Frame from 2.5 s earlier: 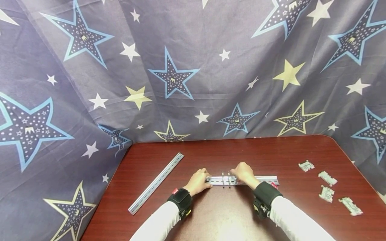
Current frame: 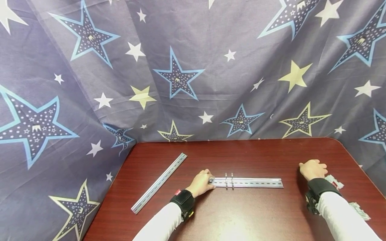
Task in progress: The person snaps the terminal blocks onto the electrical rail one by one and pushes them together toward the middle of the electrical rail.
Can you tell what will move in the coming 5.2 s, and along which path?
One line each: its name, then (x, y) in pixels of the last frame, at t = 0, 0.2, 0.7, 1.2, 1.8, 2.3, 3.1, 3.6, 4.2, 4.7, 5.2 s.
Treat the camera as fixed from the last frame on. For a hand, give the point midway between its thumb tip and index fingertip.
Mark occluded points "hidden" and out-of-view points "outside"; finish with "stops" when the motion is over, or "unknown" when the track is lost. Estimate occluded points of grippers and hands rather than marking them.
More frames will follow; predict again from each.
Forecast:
gray terminal block: hidden hidden hidden (306, 168) (308, 171) (307, 171) (305, 169) (303, 168) (294, 169) (283, 168) (272, 168)
right hand: (302, 163) (302, 164) (303, 164) (303, 166) (303, 168) (302, 169) (300, 167) (296, 167) (285, 165) (275, 165) (264, 165)

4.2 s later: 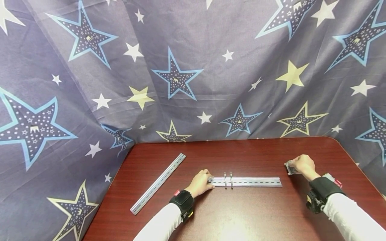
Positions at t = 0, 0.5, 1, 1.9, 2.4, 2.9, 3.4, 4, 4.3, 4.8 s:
gray terminal block: (292, 167) (281, 167) (271, 167) (257, 172) (249, 176) (244, 178) (242, 180) stops
right hand: (283, 164) (273, 164) (263, 165) (250, 170) (242, 173) (238, 175) (236, 176) stops

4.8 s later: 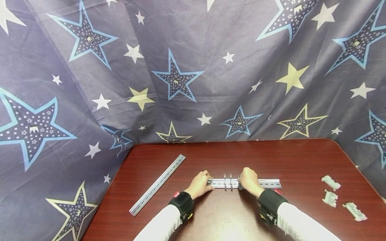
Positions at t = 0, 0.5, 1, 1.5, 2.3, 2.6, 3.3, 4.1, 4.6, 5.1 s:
right hand: (234, 178) (233, 176) (233, 174) (232, 176) (238, 173) (245, 169) (256, 175) (258, 182) stops

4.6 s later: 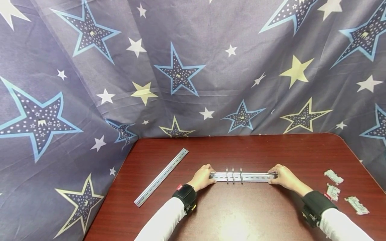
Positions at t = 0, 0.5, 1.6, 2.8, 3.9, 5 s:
left hand: (208, 177) (211, 171) (234, 172) (235, 173) (240, 174) (239, 173)

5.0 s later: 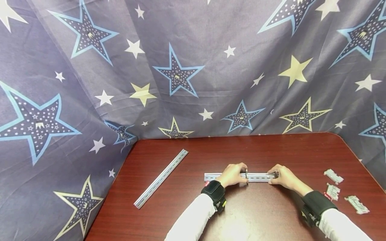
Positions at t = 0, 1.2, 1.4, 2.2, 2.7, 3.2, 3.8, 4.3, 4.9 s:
gray terminal block: hidden (233, 176) (233, 176) (233, 176) (233, 176) (235, 176) (240, 176) (242, 176) (244, 175)
left hand: (239, 174) (231, 171) (229, 171) (226, 173) (227, 175) (229, 175) (233, 175) (235, 175) (237, 175)

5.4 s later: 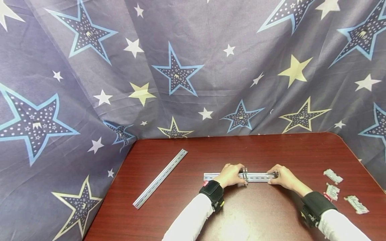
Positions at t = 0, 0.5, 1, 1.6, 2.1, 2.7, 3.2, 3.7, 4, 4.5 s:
gray terminal block: hidden hidden (226, 177) (226, 177) (226, 176) (229, 176) (233, 176) (236, 176) stops
left hand: (237, 174) (231, 171) (225, 170) (222, 172) (220, 174) (222, 174) (226, 174) (229, 173) (231, 173) (232, 174)

